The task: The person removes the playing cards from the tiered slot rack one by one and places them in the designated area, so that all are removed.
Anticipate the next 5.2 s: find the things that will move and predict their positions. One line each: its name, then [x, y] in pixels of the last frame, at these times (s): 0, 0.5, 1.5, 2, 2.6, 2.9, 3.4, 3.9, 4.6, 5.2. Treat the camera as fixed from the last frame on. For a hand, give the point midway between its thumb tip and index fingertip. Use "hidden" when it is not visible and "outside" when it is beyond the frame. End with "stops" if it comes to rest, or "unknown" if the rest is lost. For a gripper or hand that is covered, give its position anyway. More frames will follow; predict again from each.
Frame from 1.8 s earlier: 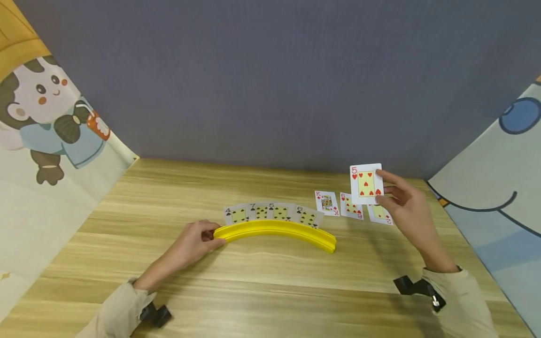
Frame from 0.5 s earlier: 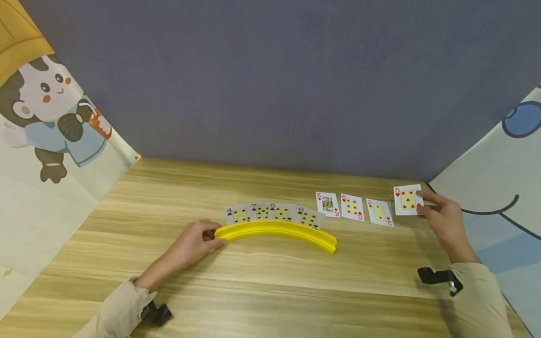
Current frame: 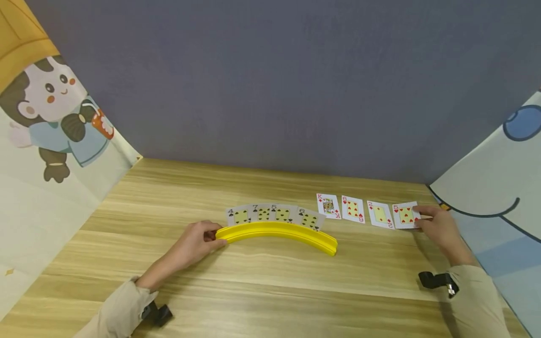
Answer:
six of spades playing card: [310, 222] [310, 222] [310, 222] [310, 222] [310, 222] [310, 222] [310, 222] [311, 222] [319, 216] [329, 211]
right hand: [422, 217] [422, 222] [421, 218] [418, 201] [384, 195] [358, 203] [325, 220] [320, 225] [332, 210] [342, 209]

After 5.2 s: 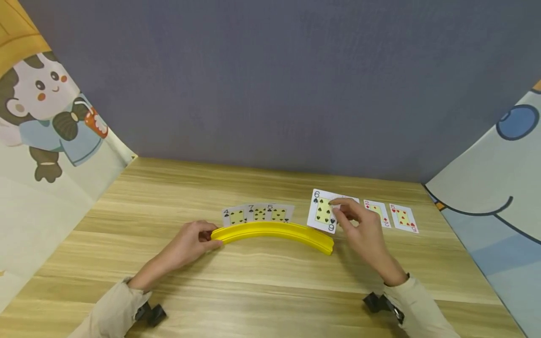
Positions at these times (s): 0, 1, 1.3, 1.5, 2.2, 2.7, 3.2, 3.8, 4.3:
six of spades playing card: [325, 211] [341, 231] [342, 236] stops
right hand: [337, 209] [349, 231] [348, 235] [348, 235] [348, 236] [346, 238] [347, 227] [322, 220] [301, 207]

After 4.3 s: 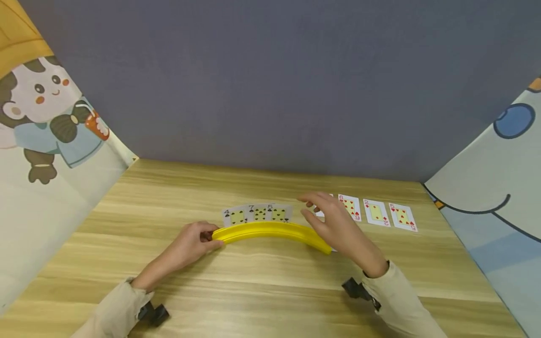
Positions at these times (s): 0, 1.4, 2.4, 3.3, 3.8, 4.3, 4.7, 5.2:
five of spades playing card: [280, 215] [287, 210] [295, 204] [331, 210] [362, 220] [376, 227] [376, 238] [373, 241]
right hand: [301, 207] [300, 206] [306, 202] [347, 206] [378, 214] [387, 223] [384, 236] [380, 244]

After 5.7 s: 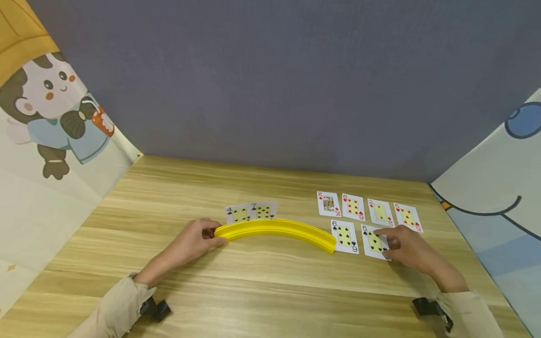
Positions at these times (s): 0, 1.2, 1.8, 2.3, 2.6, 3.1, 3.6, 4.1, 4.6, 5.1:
seven of spades playing card: [263, 212] [263, 212] [263, 212] [263, 212] [263, 212] [263, 212] [265, 211] [269, 207] [277, 198] [283, 184]
right hand: [383, 247] [369, 234] [344, 222] [319, 212] [306, 207] [283, 199] [272, 212] [277, 207] [282, 196] [291, 182]

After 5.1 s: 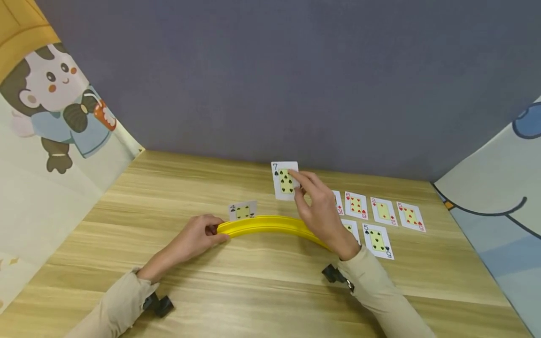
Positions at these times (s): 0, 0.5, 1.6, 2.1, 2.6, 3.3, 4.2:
seven of spades playing card: [287, 181] [293, 183] [330, 199] [348, 201] [368, 210] [393, 213] [411, 234]
right hand: [295, 180] [302, 182] [341, 200] [360, 202] [384, 209] [402, 210] [417, 231]

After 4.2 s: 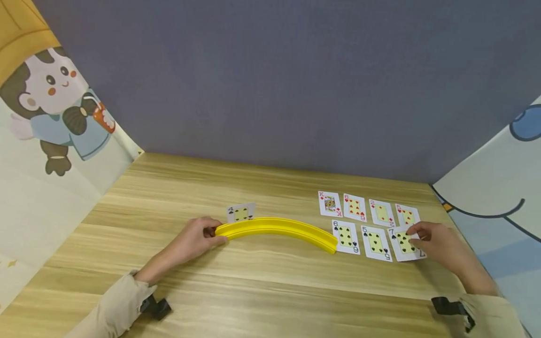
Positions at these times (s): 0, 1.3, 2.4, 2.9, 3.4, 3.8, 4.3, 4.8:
right hand: [414, 239] [413, 249] [382, 225] [345, 217] [306, 214] [275, 206] [256, 219] [253, 208]

